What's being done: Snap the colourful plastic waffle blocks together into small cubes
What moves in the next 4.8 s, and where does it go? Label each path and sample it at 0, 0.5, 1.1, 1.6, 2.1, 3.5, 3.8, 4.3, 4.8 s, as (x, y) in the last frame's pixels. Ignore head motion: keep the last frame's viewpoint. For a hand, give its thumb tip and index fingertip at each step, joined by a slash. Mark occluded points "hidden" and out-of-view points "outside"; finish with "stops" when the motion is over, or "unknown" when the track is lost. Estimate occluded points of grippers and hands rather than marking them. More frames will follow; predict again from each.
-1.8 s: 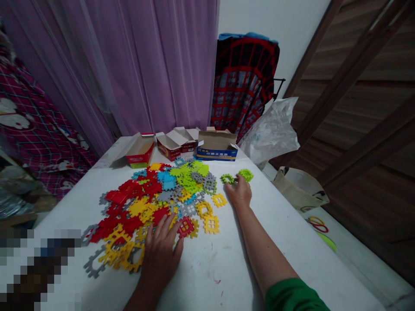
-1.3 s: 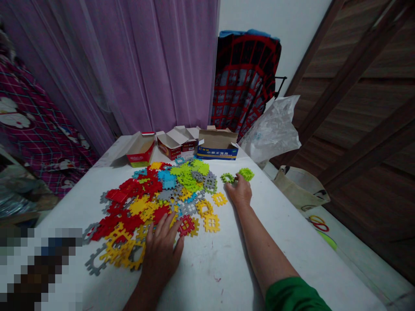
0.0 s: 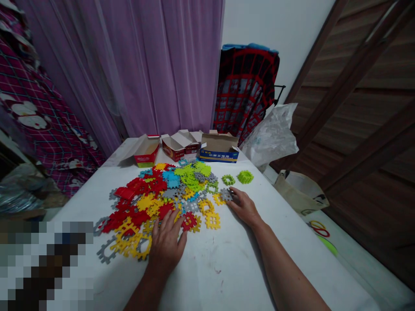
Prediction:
right hand: (230, 201)/(229, 188) (232, 203)/(238, 194) (233, 195)/(237, 186) (203, 186)/(197, 179) (225, 196)/(222, 192) (216, 198)/(217, 188) (207, 205)/(211, 189) (222, 202)/(220, 188) (214, 205)/(222, 188)

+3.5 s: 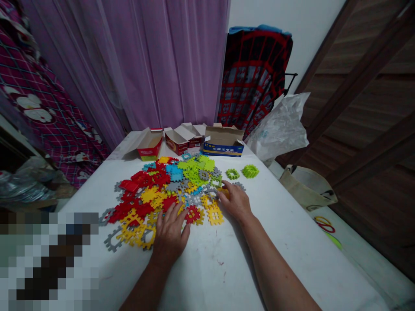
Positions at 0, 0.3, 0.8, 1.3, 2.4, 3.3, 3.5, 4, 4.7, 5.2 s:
grey waffle frame block: (214, 192) (215, 193) (222, 194) (219, 194) (243, 189) (242, 188) stops
right hand: (219, 192)/(220, 182) (211, 199)/(214, 183) (225, 196)/(223, 183) (217, 199)/(225, 182) (237, 190)/(251, 175) (236, 192)/(250, 177) (237, 192)/(251, 178) (238, 190)/(252, 178) (205, 184)/(203, 172) (211, 188)/(207, 180)

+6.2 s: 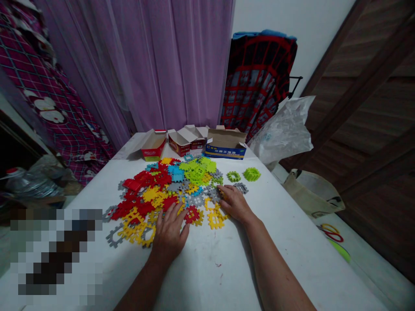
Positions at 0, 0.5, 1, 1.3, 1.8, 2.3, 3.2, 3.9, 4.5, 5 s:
grey waffle block: (216, 193) (217, 195) (214, 192) (213, 192) (211, 191) (248, 186) (242, 187) stops
right hand: (223, 201)/(216, 186) (219, 202)/(220, 188) (221, 196)/(222, 188) (210, 199)/(219, 191) (210, 197)/(218, 189) (248, 190)/(262, 181) (241, 191)/(254, 179) (239, 192)/(253, 181) stops

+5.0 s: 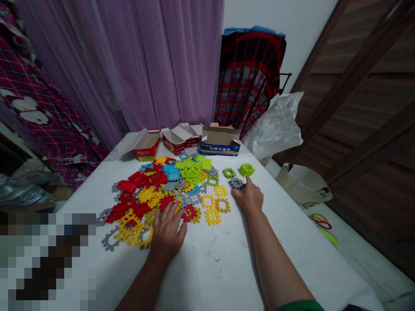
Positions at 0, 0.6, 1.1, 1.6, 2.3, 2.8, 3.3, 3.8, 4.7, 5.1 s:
yellow waffle frame block: (222, 206) (222, 205) (222, 204) (221, 205) (214, 217) (229, 203) (227, 202) (227, 205) (226, 192) (226, 191)
yellow waffle window block: (213, 217) (213, 217) (213, 217) (213, 217) (212, 220) (229, 204) (226, 204) (222, 209) stops
right hand: (235, 188)/(247, 178) (225, 212)/(222, 200) (228, 210)/(221, 197) (224, 214)/(220, 197) (219, 228)/(211, 215) (239, 210)/(233, 196) (225, 208)/(232, 193) (226, 203)/(229, 200) (223, 195)/(231, 186) (227, 212)/(225, 203)

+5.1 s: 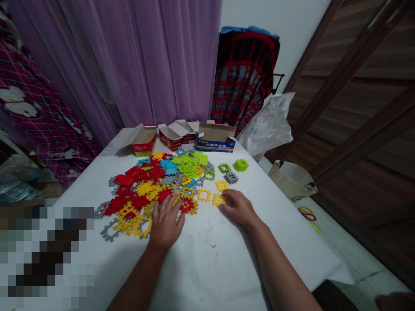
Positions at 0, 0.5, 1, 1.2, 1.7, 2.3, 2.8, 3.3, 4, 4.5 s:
yellow waffle window block: (219, 200) (220, 194) (222, 185) (222, 185) (222, 185) (222, 185) (222, 184) (222, 184) (222, 184) hidden
yellow waffle frame block: (204, 195) (204, 195) (204, 195) (204, 195) (204, 195) (204, 195) (204, 197) (207, 197) (210, 195) (222, 184)
right hand: (222, 203)/(221, 196) (226, 201)/(225, 190) (222, 190)/(228, 182) (222, 190)/(228, 183) (222, 190)/(229, 183) (222, 191)/(229, 183) (204, 203)/(206, 192) (213, 202)/(209, 190) (211, 201)/(215, 190) (224, 190)/(232, 179)

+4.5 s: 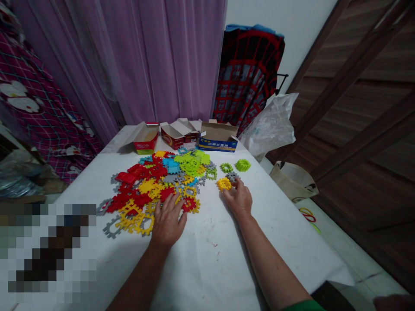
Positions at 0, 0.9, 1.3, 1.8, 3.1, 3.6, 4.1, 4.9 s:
right hand: (225, 189)/(234, 178) (225, 190)/(232, 179) (225, 190)/(232, 180) (224, 191)/(230, 181) (189, 197)/(188, 189) (196, 186)/(197, 184) (190, 180)/(192, 176) (184, 182)/(180, 178)

